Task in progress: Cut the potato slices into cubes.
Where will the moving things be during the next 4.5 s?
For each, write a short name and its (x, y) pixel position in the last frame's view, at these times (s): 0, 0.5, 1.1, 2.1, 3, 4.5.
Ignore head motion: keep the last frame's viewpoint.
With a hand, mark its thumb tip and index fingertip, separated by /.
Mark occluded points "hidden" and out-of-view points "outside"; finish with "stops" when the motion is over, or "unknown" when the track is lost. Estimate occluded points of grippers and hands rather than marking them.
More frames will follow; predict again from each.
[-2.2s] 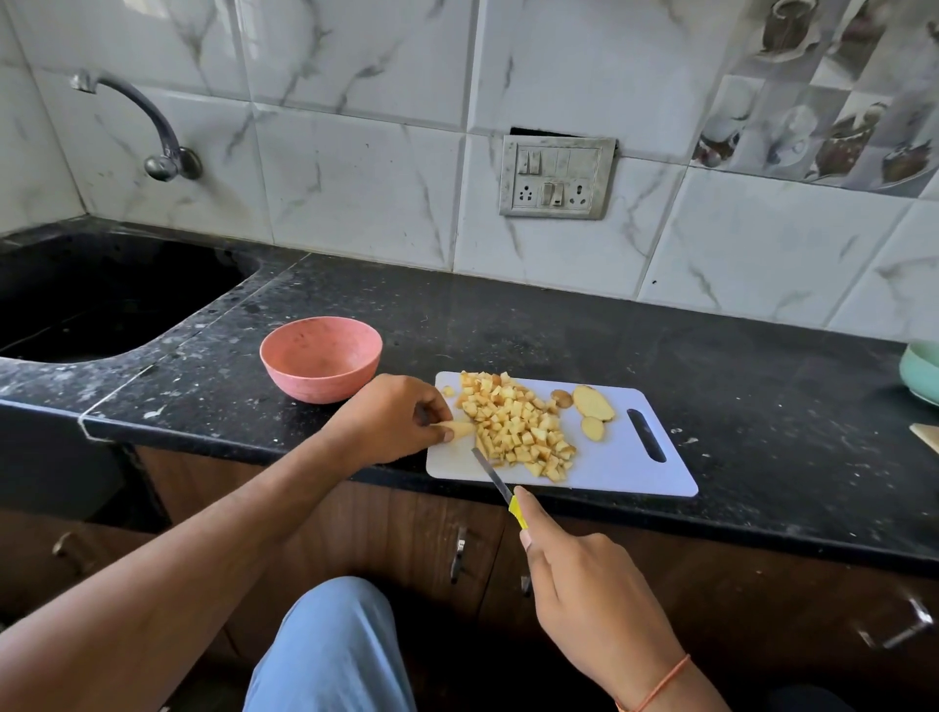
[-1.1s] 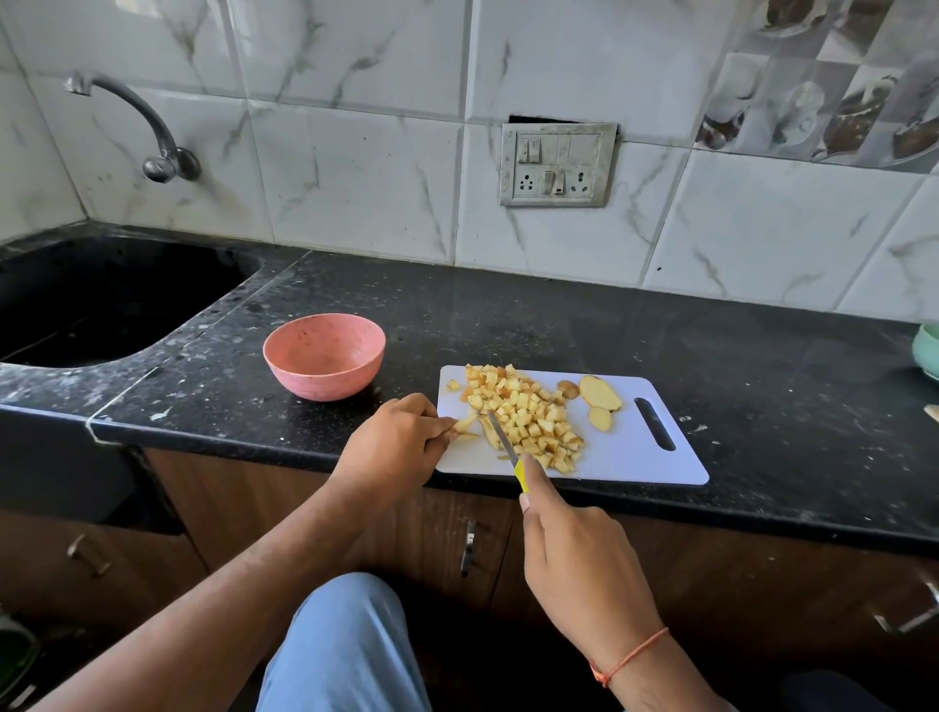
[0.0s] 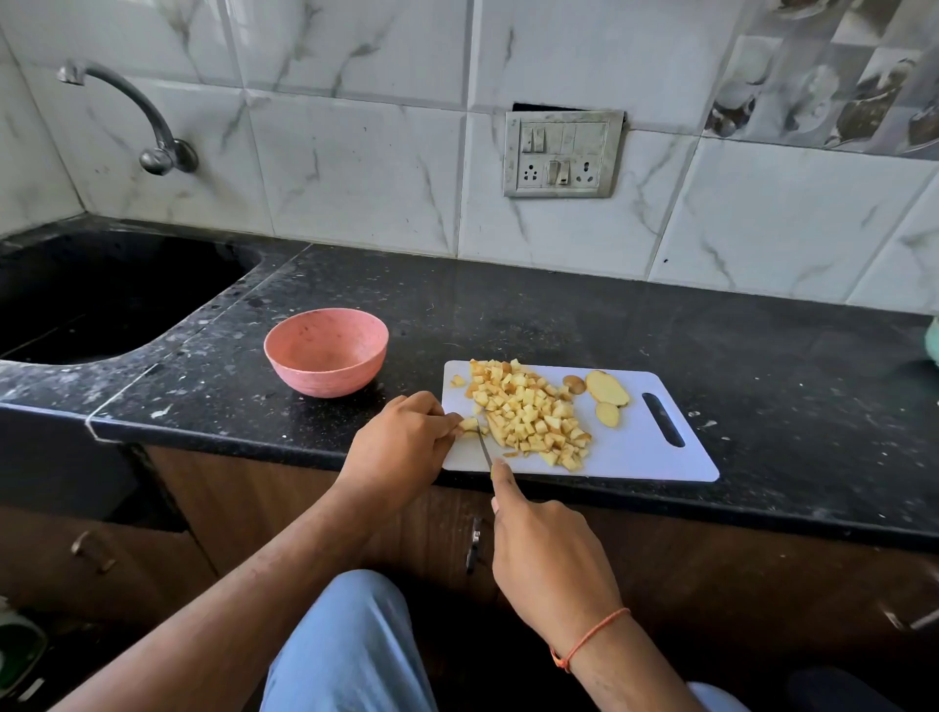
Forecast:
yellow-handled knife: (490, 464) (514, 480) (485, 454) (507, 470) (477, 458) (472, 450)
right hand: (495, 500)/(498, 440) (532, 511)/(526, 447) (497, 492)/(495, 424) (529, 517)/(520, 442) (498, 496)/(487, 430) (498, 493)/(482, 425)

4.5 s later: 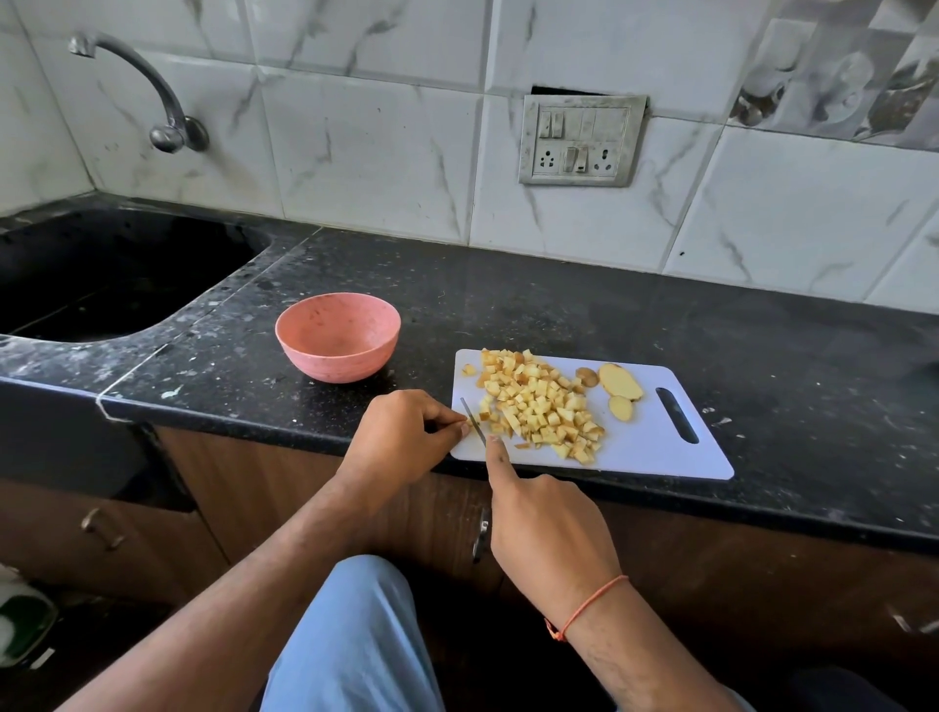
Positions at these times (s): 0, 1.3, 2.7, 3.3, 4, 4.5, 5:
yellow-handled knife: (484, 440) (624, 377) (635, 373) (637, 373) (635, 374) (614, 382) (530, 437)
bunch of potato strips: (468, 427) (485, 418) hidden hidden hidden hidden hidden
single thin potato strip: hidden hidden hidden hidden (484, 417) (470, 430) (483, 428)
left hand: (463, 426)/(465, 420) (472, 420)/(470, 419) (517, 372)/(517, 371) (525, 388)/(533, 381) (485, 420)/(489, 399) (477, 440)/(470, 404) (472, 427)/(466, 424)
right hand: (509, 485)/(495, 415) (647, 397)/(633, 366) (662, 392)/(647, 371) (663, 393)/(651, 372) (660, 392)/(644, 373) (641, 403)/(626, 378) (542, 464)/(538, 420)

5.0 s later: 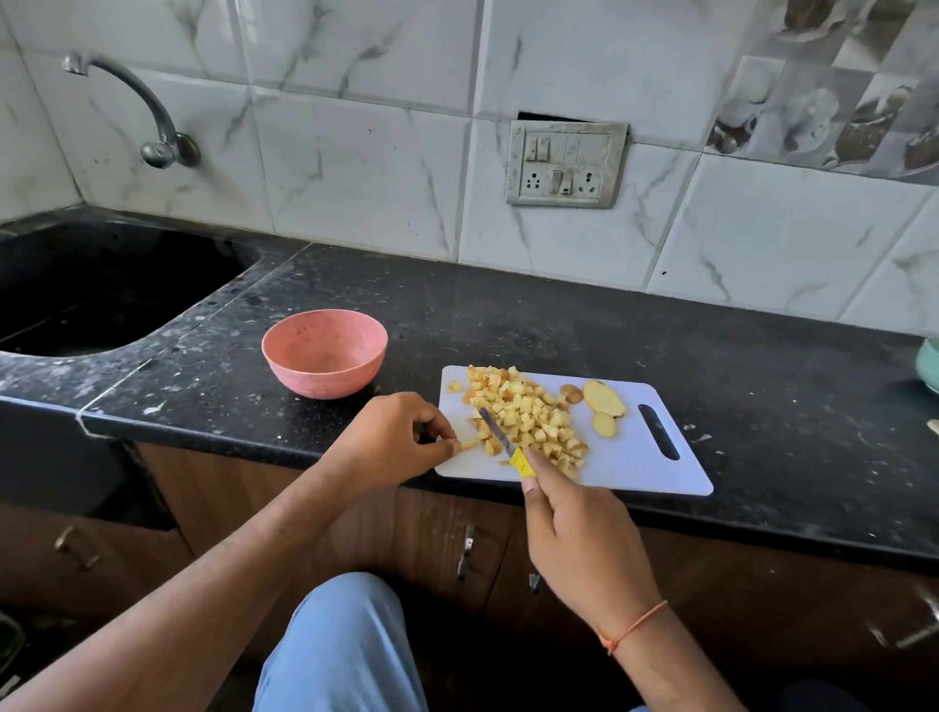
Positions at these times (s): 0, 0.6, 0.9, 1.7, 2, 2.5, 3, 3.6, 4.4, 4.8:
yellow-handled knife: (514, 454) (509, 492) (485, 476) (480, 478) (469, 471) (492, 497) (631, 393) (657, 400) (682, 392) (680, 395)
single thin potato strip: (468, 445) (466, 443) (462, 444) (454, 445) (448, 444) (454, 444) hidden hidden hidden hidden
small round potato end slice: (572, 393) (572, 393) (572, 393) (572, 393) (572, 393) (572, 393) (572, 393) (572, 393) (579, 391) (537, 404)
left hand: (458, 443)/(452, 440) (454, 440)/(450, 441) (447, 442)/(449, 441) (449, 444)/(445, 444) (446, 441)/(443, 443) (447, 437)/(442, 444) (465, 432)/(462, 433) (471, 378)/(472, 391) (584, 391)/(563, 382) (583, 356)/(582, 355)
right hand: (525, 481)/(522, 437) (522, 530)/(515, 461) (494, 515)/(489, 449) (490, 514)/(489, 448) (488, 512)/(478, 443) (520, 542)/(502, 472) (652, 417)/(640, 381) (675, 419)/(665, 392) (701, 421)/(695, 389) (698, 423)/(691, 390)

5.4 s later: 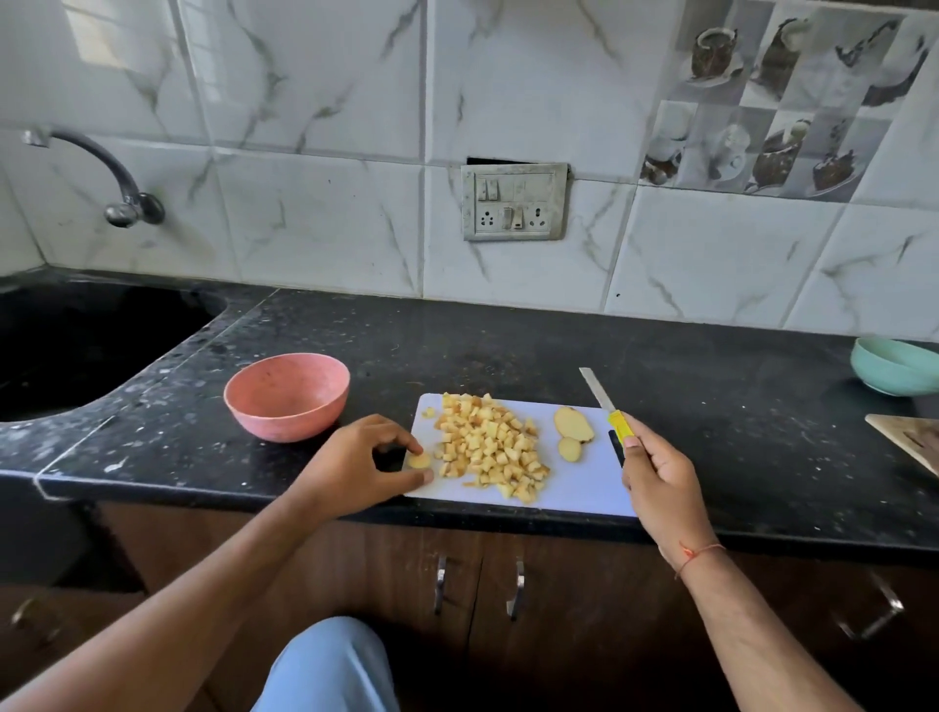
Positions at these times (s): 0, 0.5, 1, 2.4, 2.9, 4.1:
yellow-handled knife: (613, 413) (447, 482) (461, 477) (447, 482) (471, 465) (465, 475)
right hand: (631, 438)/(620, 409) (454, 510)/(456, 456) (470, 505)/(471, 458) (459, 491)/(459, 508) (489, 479)/(470, 504) (476, 482)/(483, 505)

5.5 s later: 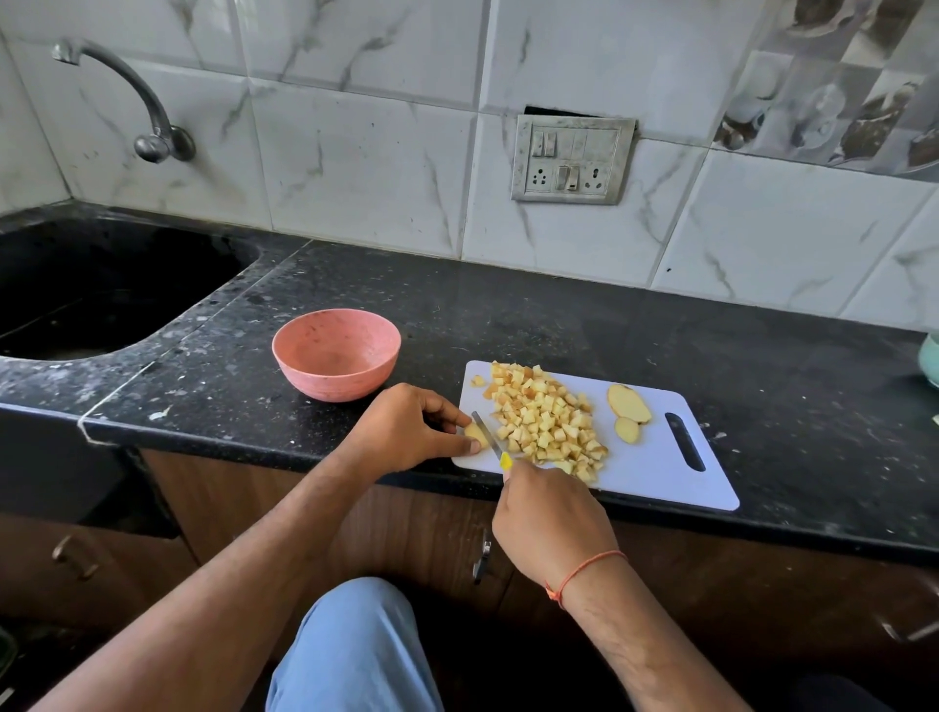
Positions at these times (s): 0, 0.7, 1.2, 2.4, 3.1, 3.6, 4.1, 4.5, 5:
yellow-handled knife: (502, 455) (515, 473) (501, 461) (514, 469) (497, 471) (493, 469) (529, 499) (562, 482) (573, 474)
left hand: (477, 447)/(468, 426) (479, 448)/(468, 427) (478, 448)/(467, 427) (470, 435)/(460, 420) (462, 464)/(473, 438) (463, 468)/(470, 439) (463, 458)/(469, 442) (474, 425)/(482, 420) (473, 439)/(500, 430)
right hand: (512, 477)/(518, 491) (522, 490)/(534, 519) (515, 484)/(519, 507) (526, 495)/(531, 515) (508, 497)/(509, 506) (510, 505)/(509, 502) (544, 515)/(550, 535) (574, 498)/(580, 516) (585, 496)/(583, 494)

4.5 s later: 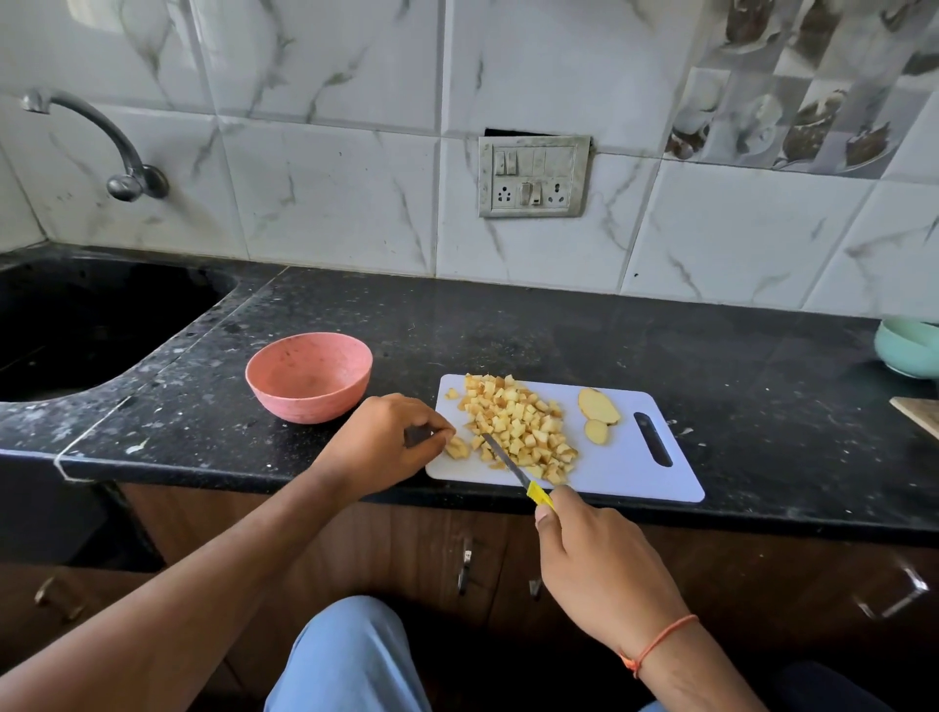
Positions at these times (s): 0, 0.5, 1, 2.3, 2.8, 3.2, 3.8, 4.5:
yellow-handled knife: (528, 484) (537, 476) (515, 475) (486, 484) (494, 480) (473, 474) (492, 486) (489, 472)
left hand: (445, 437)/(453, 431) (447, 450)/(472, 440) (458, 456)/(455, 445) (454, 453)/(454, 443) (448, 454)/(447, 440) stops
right hand: (539, 499)/(546, 516) (549, 496)/(549, 495) (529, 487)/(530, 503) (505, 519)/(497, 454) (502, 498)/(501, 441) (487, 515)/(480, 449) (517, 519)/(500, 453) (499, 489)/(491, 438)

